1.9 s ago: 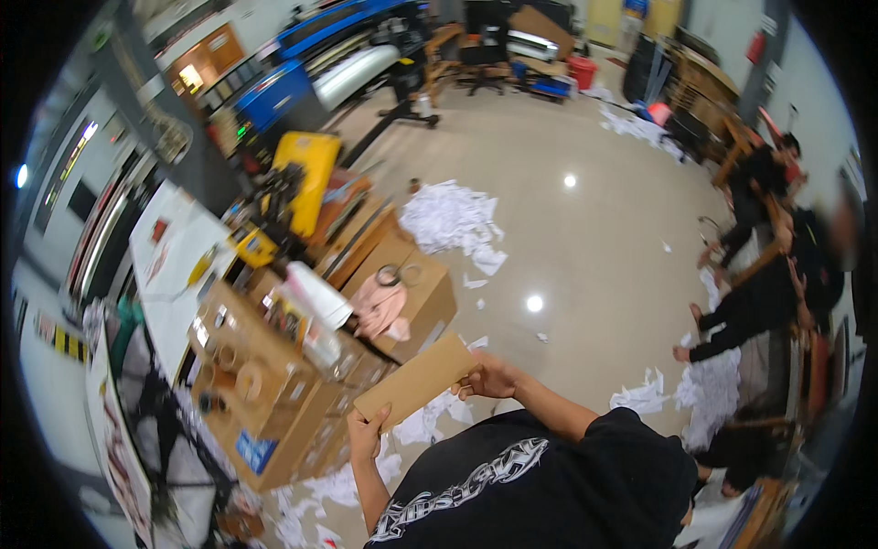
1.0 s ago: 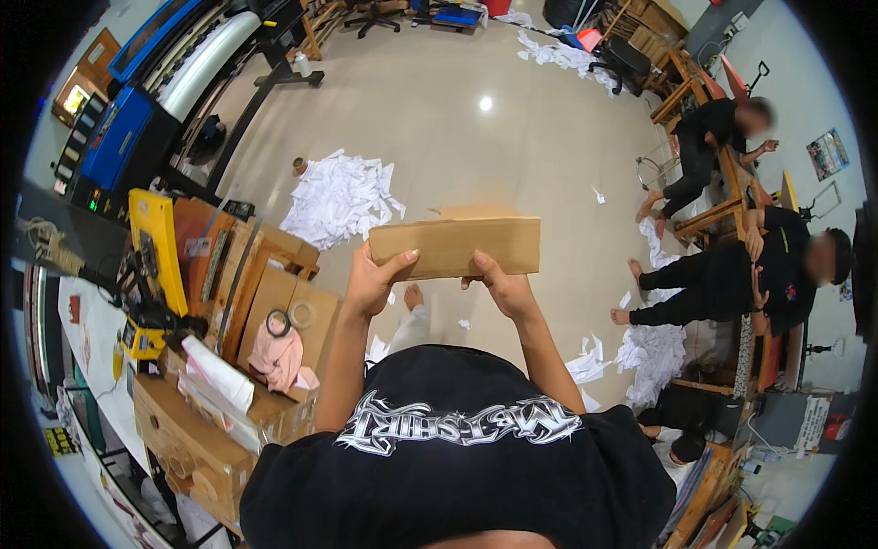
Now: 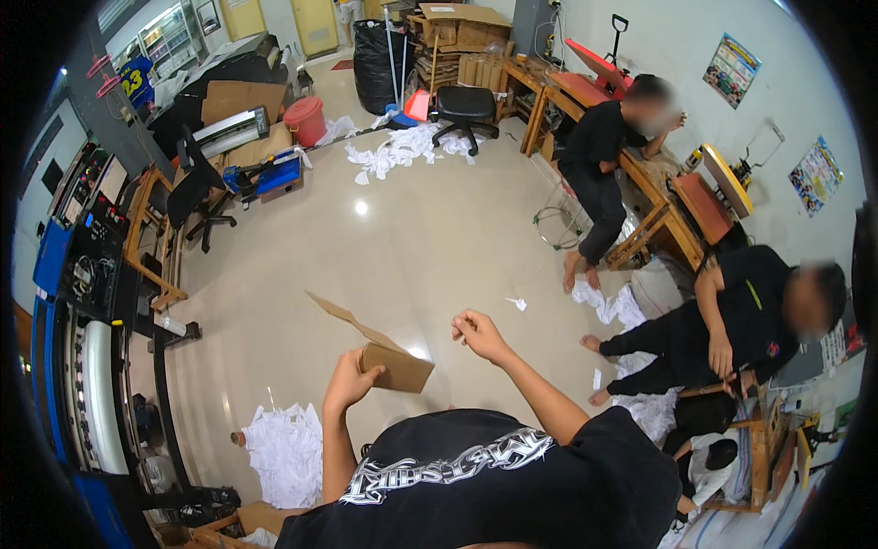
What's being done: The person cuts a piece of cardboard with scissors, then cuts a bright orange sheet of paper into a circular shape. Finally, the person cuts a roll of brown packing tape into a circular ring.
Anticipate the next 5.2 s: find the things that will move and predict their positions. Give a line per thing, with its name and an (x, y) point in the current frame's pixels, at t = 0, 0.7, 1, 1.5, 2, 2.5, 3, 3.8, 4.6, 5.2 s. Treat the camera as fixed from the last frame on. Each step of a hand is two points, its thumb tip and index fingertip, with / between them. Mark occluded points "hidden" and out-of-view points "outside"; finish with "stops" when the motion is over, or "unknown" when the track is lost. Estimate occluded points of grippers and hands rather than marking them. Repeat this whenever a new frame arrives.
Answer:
brown cardboard piece: (387, 357) (429, 199) (446, 145) (448, 94) (458, 68) (449, 67) (451, 58) (388, 83) (392, 174) (392, 322)
left hand: (383, 370)/(380, 358) (408, 217)/(417, 217) (445, 151)/(451, 146) (428, 95)/(425, 105) (448, 66)/(450, 70) (444, 66)/(443, 70) (452, 58)/(450, 62) (409, 84)/(403, 90) (402, 180)/(400, 195) (373, 308)/(371, 308)
right hand: (457, 322)/(454, 329) (428, 210)/(413, 222) (443, 156)/(436, 159) (440, 99)/(437, 105) (468, 74)/(459, 81) (499, 85)/(498, 91) (498, 79)/(500, 84) (422, 87)/(429, 91) (389, 148)/(394, 156) (371, 281)/(375, 277)

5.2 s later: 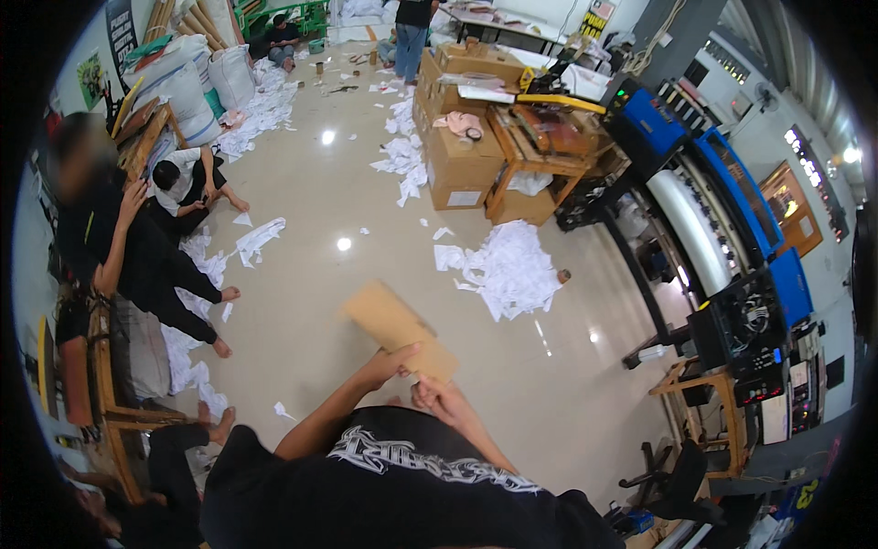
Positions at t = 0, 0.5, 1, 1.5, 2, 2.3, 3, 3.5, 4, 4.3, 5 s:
brown cardboard piece: (398, 331) (384, 197) (365, 147) (355, 96) (326, 70) (312, 66) (311, 100) (337, 81) (353, 92) (364, 101) (378, 108)
large black scissors: hidden (351, 87) (351, 87) (351, 87) (351, 87) (351, 87) (351, 87) (357, 96) (363, 97) (357, 97) (315, 109)
left hand: (419, 347)/(423, 354) (403, 206)/(406, 215) (357, 140)/(347, 143) (362, 98)/(357, 102) (329, 68)/(325, 74) (313, 64)/(310, 68) (314, 97)/(314, 100) (345, 127)/(346, 130) (339, 159)/(342, 164) (341, 158)/(340, 162) (375, 104)/(378, 108)
right hand: (422, 377)/(419, 384) (421, 221)/(422, 237) (385, 156)/(396, 158) (372, 86)/(380, 91) (337, 51)/(342, 58) (366, 98)/(367, 102) (362, 94)/(363, 96) (363, 104)/(363, 105) (362, 104)/(365, 106) (358, 103)/(360, 105) (314, 108)/(319, 105)

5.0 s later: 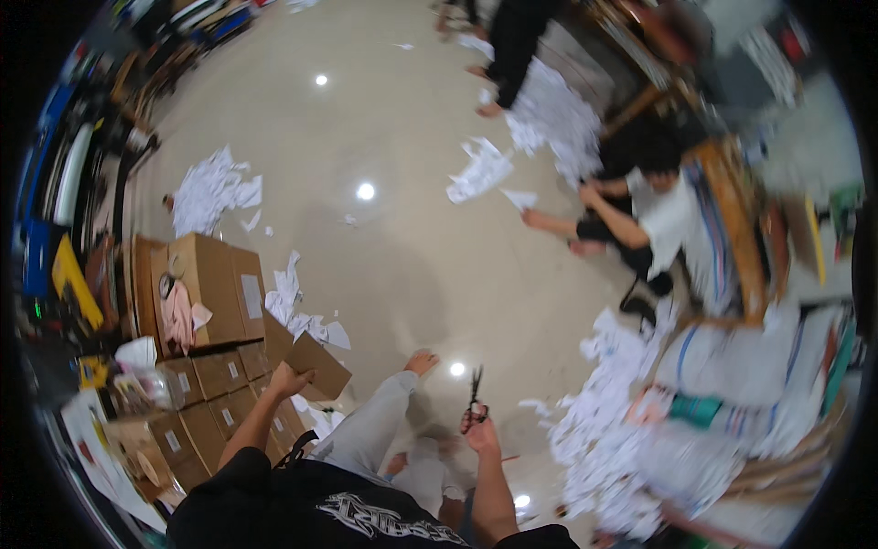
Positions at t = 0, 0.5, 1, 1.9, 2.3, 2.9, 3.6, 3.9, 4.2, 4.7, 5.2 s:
brown cardboard piece: (305, 361) (219, 225) (204, 85) outside outside outside outside outside outside outside outside
large black scissors: (475, 397) (319, 205) (249, 9) outside outside outside outside outside outside outside outside
left hand: (313, 374)/(309, 369) (205, 219)/(218, 225) (193, 82)/(198, 92) outside outside outside outside outside outside outside outside
right hand: (481, 405)/(473, 415) (332, 246)/(343, 245) (256, 45)/(262, 40) outside outside outside outside outside outside outside outside

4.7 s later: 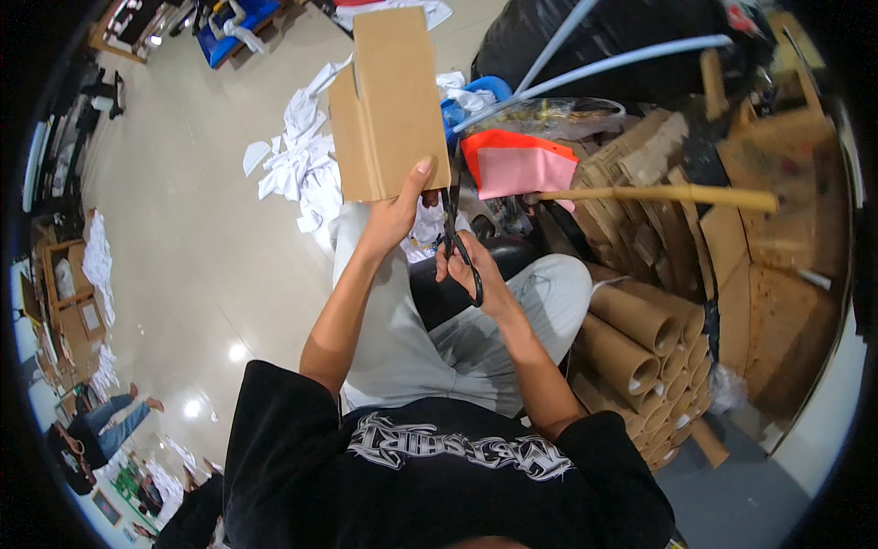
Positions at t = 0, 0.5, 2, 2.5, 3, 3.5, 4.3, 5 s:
brown cardboard piece: (388, 113) (462, 182) (448, 198) (452, 212) (458, 226) (465, 240) (466, 273) (472, 291)
large black scissors: (453, 224) (492, 267) (478, 271) (484, 254) (491, 246) (494, 242) (498, 246) (510, 238)
left hand: (426, 159)/(434, 173) (490, 213)/(490, 224) (466, 237)/(466, 237) (462, 250)/(468, 253) (471, 264)/(476, 277) (471, 276)/(477, 282) (466, 310)/(464, 315) (462, 328)/(460, 328)
right hand: (444, 259)/(443, 254) (481, 298)/(482, 300) (470, 273)/(469, 288) (478, 263)/(462, 273) (486, 258)/(467, 267) (489, 255)/(471, 268) (492, 259)/(469, 260) (499, 252)/(477, 255)

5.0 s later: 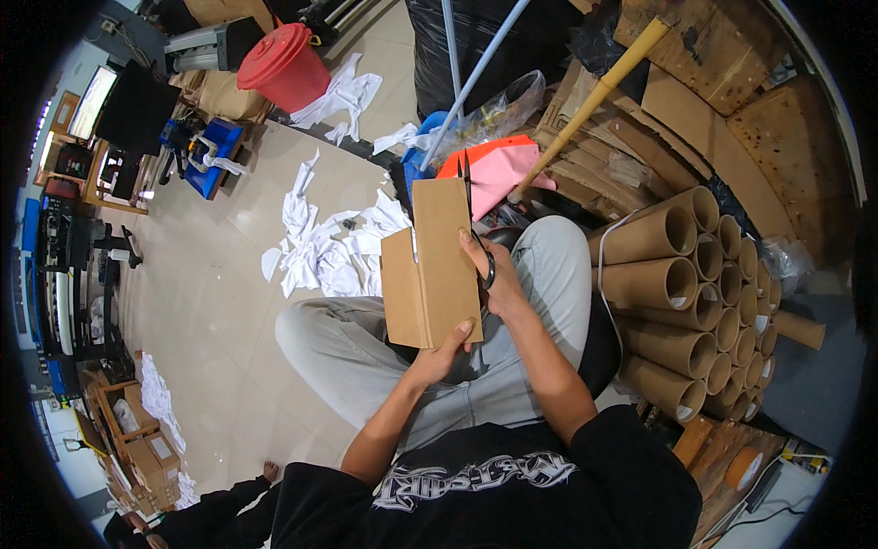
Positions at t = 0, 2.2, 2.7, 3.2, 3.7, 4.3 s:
brown cardboard piece: (434, 266) (388, 227) (427, 260) (556, 338) (576, 319) (576, 319)
large black scissors: (471, 220) (422, 191) (580, 124) (545, 178) (517, 149) (529, 150)
left hand: (467, 322)/(470, 327) (392, 269)/(391, 257) (423, 323)/(423, 302) (505, 410)/(513, 413) (453, 244)/(445, 250) (475, 181)/(467, 168)
right hand: (463, 234)/(453, 251) (413, 199)/(412, 222) (549, 160)/(557, 169) (530, 209)/(516, 226) (510, 167)/(501, 184) (537, 166)/(511, 186)

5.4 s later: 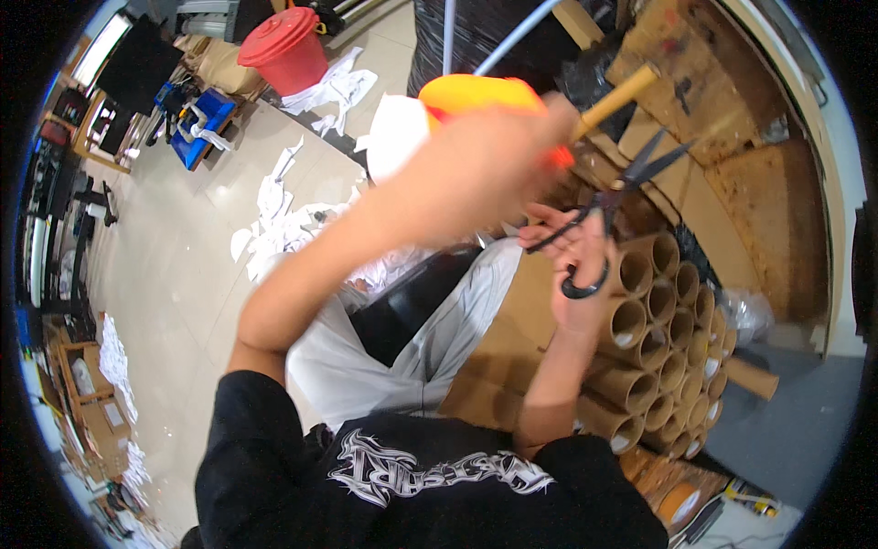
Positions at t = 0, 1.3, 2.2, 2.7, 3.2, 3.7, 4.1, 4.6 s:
large black scissors: (615, 192) (631, 373) (554, 361) (558, 356) (563, 336) (675, 252) (566, 292) (590, 264)
bright orange sheet with pale pink back: (460, 117) (504, 335) (471, 334) (473, 330) (474, 325) (465, 249) (473, 282) (460, 277)
left hand: (547, 187)/(550, 155) (438, 334)/(409, 300) (412, 364)/(417, 349) (423, 286)/(430, 287) (445, 245)/(463, 250) (316, 275)/(343, 239) (417, 333)/(438, 323) (443, 303)/(467, 288)
right hand: (598, 218)/(562, 220) (601, 390)/(619, 386) (522, 374)/(535, 374) (524, 381)/(542, 386) (536, 371)/(553, 373) (636, 272)/(658, 270) (541, 323)/(556, 327) (560, 263)/(549, 258)

